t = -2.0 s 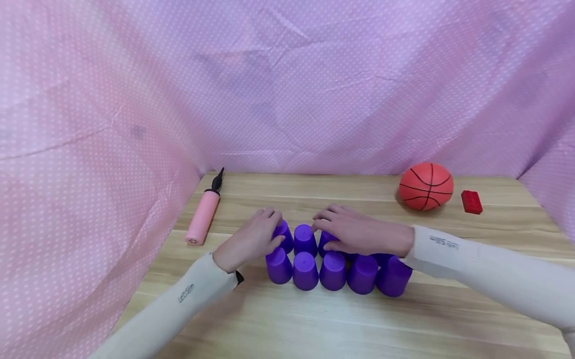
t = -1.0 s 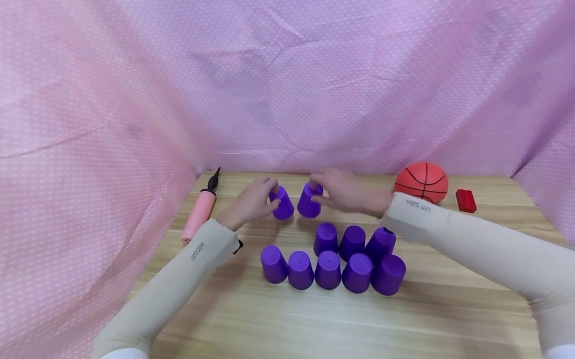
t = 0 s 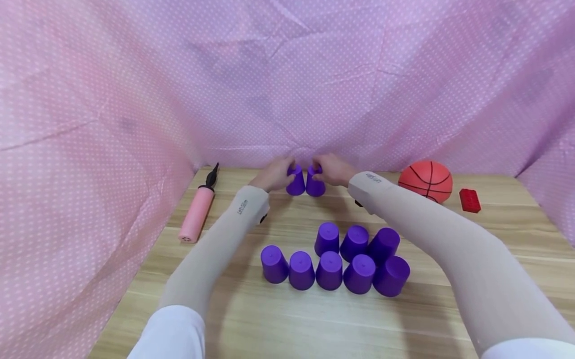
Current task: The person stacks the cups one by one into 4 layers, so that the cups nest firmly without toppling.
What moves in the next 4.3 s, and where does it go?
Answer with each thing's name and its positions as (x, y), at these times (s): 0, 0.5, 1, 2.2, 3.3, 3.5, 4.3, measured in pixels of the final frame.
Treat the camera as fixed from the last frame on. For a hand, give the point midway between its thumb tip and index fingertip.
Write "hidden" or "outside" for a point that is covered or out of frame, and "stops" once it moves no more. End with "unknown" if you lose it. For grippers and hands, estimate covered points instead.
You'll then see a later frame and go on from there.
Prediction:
purple plastic cup: (327, 237) (327, 237) (327, 237) (329, 242) (342, 185) stops
purple plastic cup: (354, 241) (354, 241) (354, 241) (353, 244) (364, 187) stops
left hand: (293, 173) (303, 182) (324, 225) (327, 237) (342, 177) (342, 177) (328, 172)
right hand: (313, 175) (321, 180) (344, 212) (361, 243) (368, 181) stops

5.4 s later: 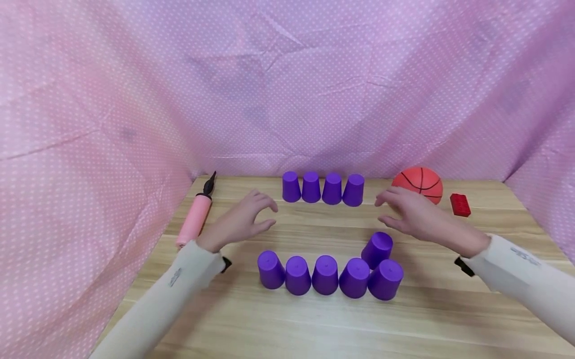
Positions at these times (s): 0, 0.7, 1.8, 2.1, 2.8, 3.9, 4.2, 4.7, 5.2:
purple plastic cup: (377, 248) (377, 248) (375, 249) (376, 249) (365, 232) (312, 205) stops
purple plastic cup: (271, 269) (271, 269) (271, 269) (271, 270) (267, 227) (289, 205) stops
left hand: (273, 218) (263, 269) (262, 272) (263, 272) (260, 227) (286, 199) stops
right hand: (378, 215) (384, 244) (383, 249) (383, 250) (374, 229) (311, 198) (307, 199) (307, 199) (314, 199)

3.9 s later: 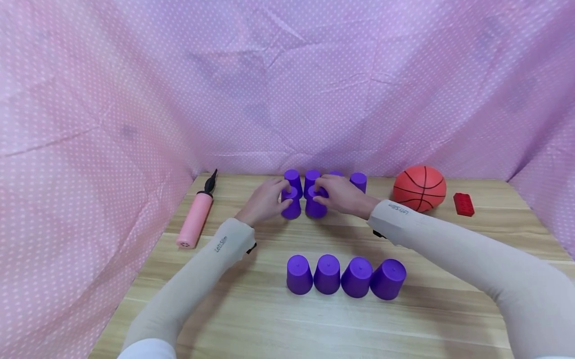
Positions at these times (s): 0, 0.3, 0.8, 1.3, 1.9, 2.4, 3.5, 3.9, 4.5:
purple plastic cup: (299, 274) (299, 274) (299, 274) (299, 274) (299, 274) (299, 274) (301, 276) (300, 271) (303, 235)
purple plastic cup: (327, 274) (327, 274) (327, 274) (327, 274) (327, 274) (327, 274) (327, 275) (327, 269) (336, 236)
left hand: (288, 198) (288, 197) (286, 197) (285, 195) (290, 229) (297, 271) (296, 277) (296, 269) (296, 233)
right hand: (314, 197) (309, 198) (309, 198) (316, 198) (334, 228) (328, 268) (328, 277) (330, 269) (343, 237)

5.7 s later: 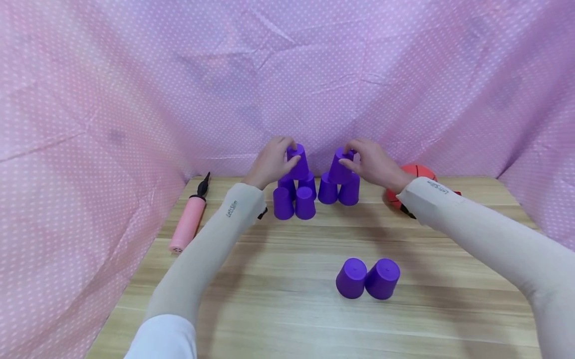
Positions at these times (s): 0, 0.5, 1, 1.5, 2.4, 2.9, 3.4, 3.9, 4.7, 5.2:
purple plastic cup: (305, 203) (305, 203) (305, 203) (305, 203) (305, 203) (304, 205) (304, 207) (308, 189) (319, 164) (318, 166)
purple plastic cup: (283, 203) (283, 203) (283, 203) (283, 203) (283, 203) (281, 206) (280, 205) (278, 190) (279, 154) (282, 148)
left hand: (295, 154) (297, 155) (297, 155) (296, 154) (279, 191) (280, 199) (279, 199) (271, 183) (275, 147) (277, 139)
right hand: (342, 160) (339, 159) (339, 158) (340, 158) (307, 199) (301, 200) (303, 201) (314, 182) (322, 158) (320, 158)

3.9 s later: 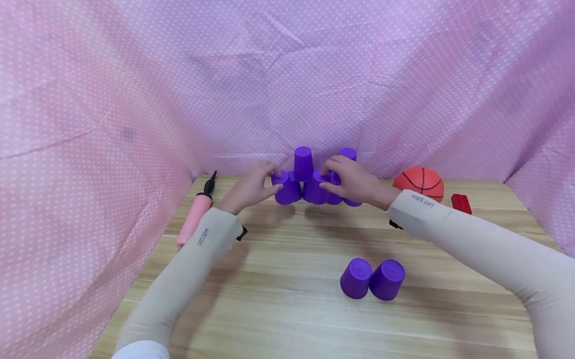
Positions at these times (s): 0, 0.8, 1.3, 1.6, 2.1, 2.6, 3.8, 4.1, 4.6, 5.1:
purple plastic cup: (315, 188) (326, 164) stops
purple plastic cup: (286, 188) (288, 153) (291, 147) (292, 146) (293, 147) (298, 139) (314, 134) stops
left hand: (278, 182) (283, 146) (285, 139) (286, 139) (288, 139) (294, 130) (311, 122) (313, 122) (303, 118) (295, 140)
right hand: (321, 181) (329, 158) (327, 158) (328, 157) (326, 158) (325, 156) (336, 151) (338, 153) (343, 153) (353, 159)

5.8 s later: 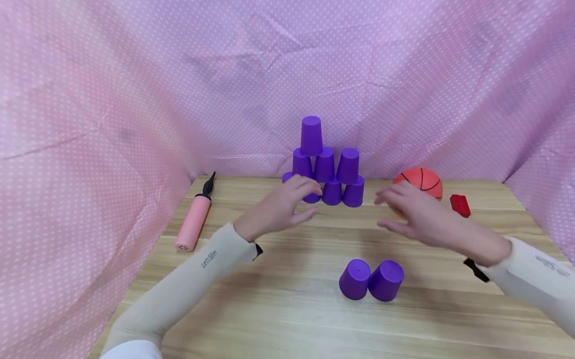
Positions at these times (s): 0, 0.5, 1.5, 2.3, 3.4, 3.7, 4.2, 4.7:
purple plastic cup: (355, 279) (355, 279) (356, 282) (357, 282) (322, 203) (328, 177) (333, 144) (326, 121)
purple plastic cup: (386, 280) (386, 280) (384, 282) (383, 282) (372, 226) (374, 189) (372, 139) (363, 129)
left hand: (318, 204) (342, 267) (357, 282) (358, 285) (319, 198) (322, 166) (331, 133) (324, 108)
right hand: (377, 215) (395, 279) (392, 285) (390, 286) (384, 224) (385, 184) (381, 129) (369, 115)

